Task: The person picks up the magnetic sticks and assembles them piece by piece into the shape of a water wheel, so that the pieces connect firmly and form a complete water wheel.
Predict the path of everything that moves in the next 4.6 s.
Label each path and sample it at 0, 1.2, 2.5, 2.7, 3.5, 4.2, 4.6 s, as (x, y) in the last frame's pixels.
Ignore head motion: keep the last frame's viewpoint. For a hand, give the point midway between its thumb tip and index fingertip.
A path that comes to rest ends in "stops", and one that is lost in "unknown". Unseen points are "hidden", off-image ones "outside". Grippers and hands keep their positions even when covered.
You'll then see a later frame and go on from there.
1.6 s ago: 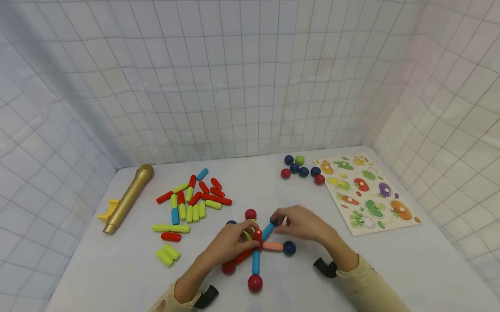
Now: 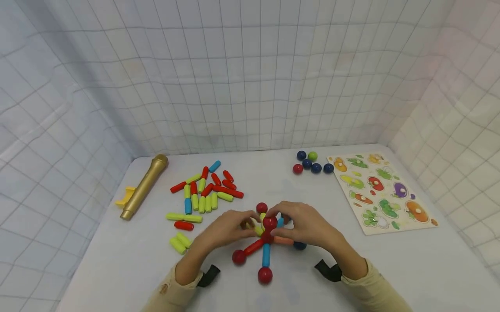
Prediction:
red magnetic stick: (184, 225) (189, 222) (257, 211) stops
lime green magnetic stick: (184, 240) (184, 240) (184, 240) (187, 243) (239, 203) (243, 211) (241, 217)
left hand: (244, 227) (186, 220) (208, 222) (185, 240) (230, 206) (238, 217) (236, 223)
right hand: (261, 225) (260, 226) (261, 225) (261, 226) (261, 227) (261, 226) (274, 185)

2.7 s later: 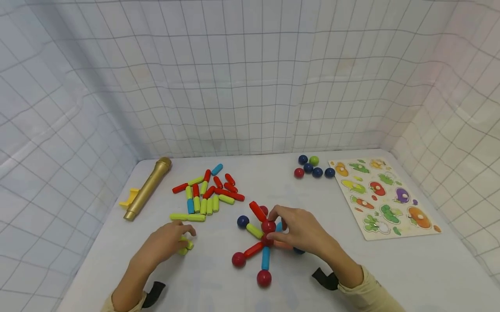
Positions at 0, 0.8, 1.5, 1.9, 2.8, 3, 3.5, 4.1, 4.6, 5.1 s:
red magnetic stick: (258, 211) (258, 211) (258, 211) (258, 211) (258, 211) (258, 211) (258, 211) (258, 211) (253, 219) (249, 225)
lime green magnetic stick: (187, 244) (239, 205) (243, 214) (241, 219) (240, 220) (240, 219) (240, 220) (239, 220) (238, 221) (233, 232)
red magnetic ball: (299, 172) (299, 172) (299, 172) (299, 172) (283, 172) (253, 178) (241, 203) (238, 209) (238, 211) (232, 224)
left hand: (187, 242) (231, 208) (238, 219) (237, 225) (237, 225) (237, 225) (237, 224) (238, 223) (233, 229) (229, 236)
right hand: (261, 228) (260, 229) (261, 229) (274, 188) (273, 173) (248, 180) (233, 203) (239, 209) (257, 228) (258, 226)

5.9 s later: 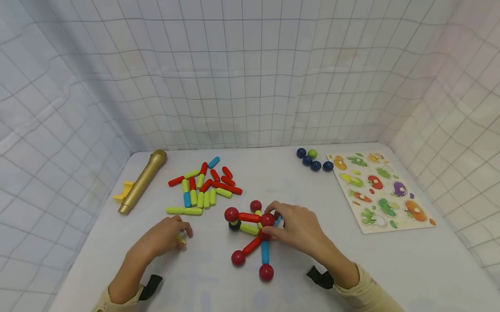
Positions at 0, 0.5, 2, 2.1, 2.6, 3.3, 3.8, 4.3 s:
lime green magnetic stick: (181, 240) (212, 199) (264, 204) stops
lime green magnetic stick: (193, 211) (193, 211) (195, 213) (199, 209) (227, 189) (257, 196) (254, 198) (253, 199)
left hand: (181, 243) (214, 195) (193, 215) (197, 212) (222, 187) (251, 196) (248, 204) (247, 205)

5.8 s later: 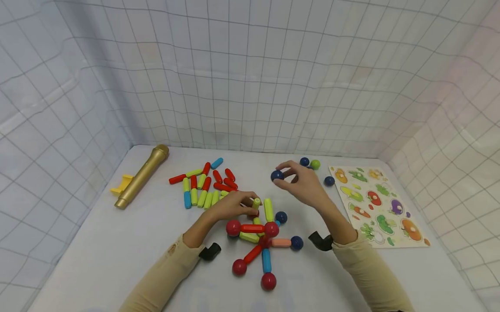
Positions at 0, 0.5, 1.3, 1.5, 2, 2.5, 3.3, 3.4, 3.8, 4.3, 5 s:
red magnetic ball: (234, 228) (234, 228) (234, 228) (234, 228) (240, 219) (242, 216) (247, 223) stops
dark blue magnetic ball: (277, 177) (261, 195) (264, 197) stops
left hand: (252, 208) (251, 208) (243, 202) (226, 211) (231, 217) (231, 213) (260, 197) (258, 196) (256, 194) (213, 202) (212, 192)
right hand: (270, 176) (250, 195) (263, 230) stops

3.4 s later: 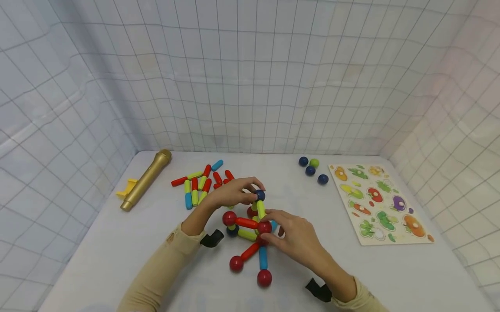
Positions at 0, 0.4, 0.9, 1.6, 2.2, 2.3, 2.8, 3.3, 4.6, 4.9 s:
lime green magnetic stick: hidden hidden (213, 198) (213, 197) (246, 231) (251, 235) stops
lime green magnetic stick: hidden hidden (228, 202) (228, 202) (228, 202) (228, 202) (228, 202) (228, 202) (213, 214) (235, 254)
left hand: (253, 195) (252, 193) (212, 202) (211, 193) (240, 232) (245, 237) (235, 228) (221, 199) (210, 215) (229, 253)

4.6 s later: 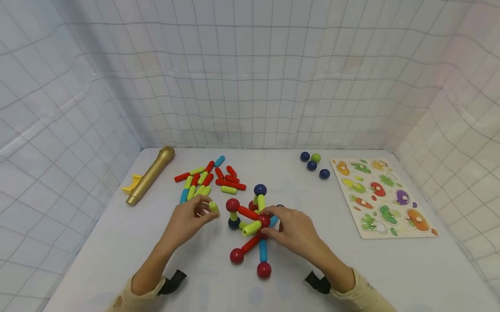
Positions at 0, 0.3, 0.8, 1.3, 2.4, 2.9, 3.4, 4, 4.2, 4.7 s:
red magnetic stick: (248, 213) (248, 213) (248, 213) (248, 213) (248, 213) (248, 213) (248, 213) (250, 209) (255, 205) (268, 198)
lime green magnetic stick: (234, 216) (234, 216) (234, 216) (234, 216) (234, 216) (234, 216) (234, 216) (237, 210) (245, 202) (261, 193)
red magnetic ball: (232, 205) (232, 205) (232, 205) (232, 205) (232, 205) (232, 205) (232, 205) (236, 198) (245, 192) (269, 185)
lime green magnetic stick: (262, 204) (262, 204) (262, 204) (262, 204) (262, 204) (262, 204) (262, 204) (266, 205) (270, 205) (281, 207)
dark blue magnetic ball: (260, 190) (260, 190) (260, 190) (260, 190) (260, 190) (260, 190) (260, 190) (267, 190) (278, 192) (295, 203)
lime green magnetic stick: (252, 228) (252, 228) (252, 228) (252, 228) (252, 228) (252, 228) (252, 228) (247, 229) (246, 222) (250, 206)
lime green magnetic stick: (213, 208) (234, 247) (239, 252) (237, 250) (237, 251) (235, 253) (232, 253) (230, 245) (230, 233) (236, 209)
dark blue magnetic ball: (324, 173) (324, 173) (324, 173) (322, 173) (239, 238) (231, 243) (234, 246) (230, 238) (228, 225) (235, 200)
left hand: (210, 210) (228, 246) (236, 256) (234, 257) (235, 255) (237, 251) (236, 252) (230, 248) (226, 236) (230, 213)
right hand: (254, 222) (254, 222) (254, 222) (305, 171) (232, 239) (223, 245) (248, 229) (282, 246) (275, 259) (266, 258)

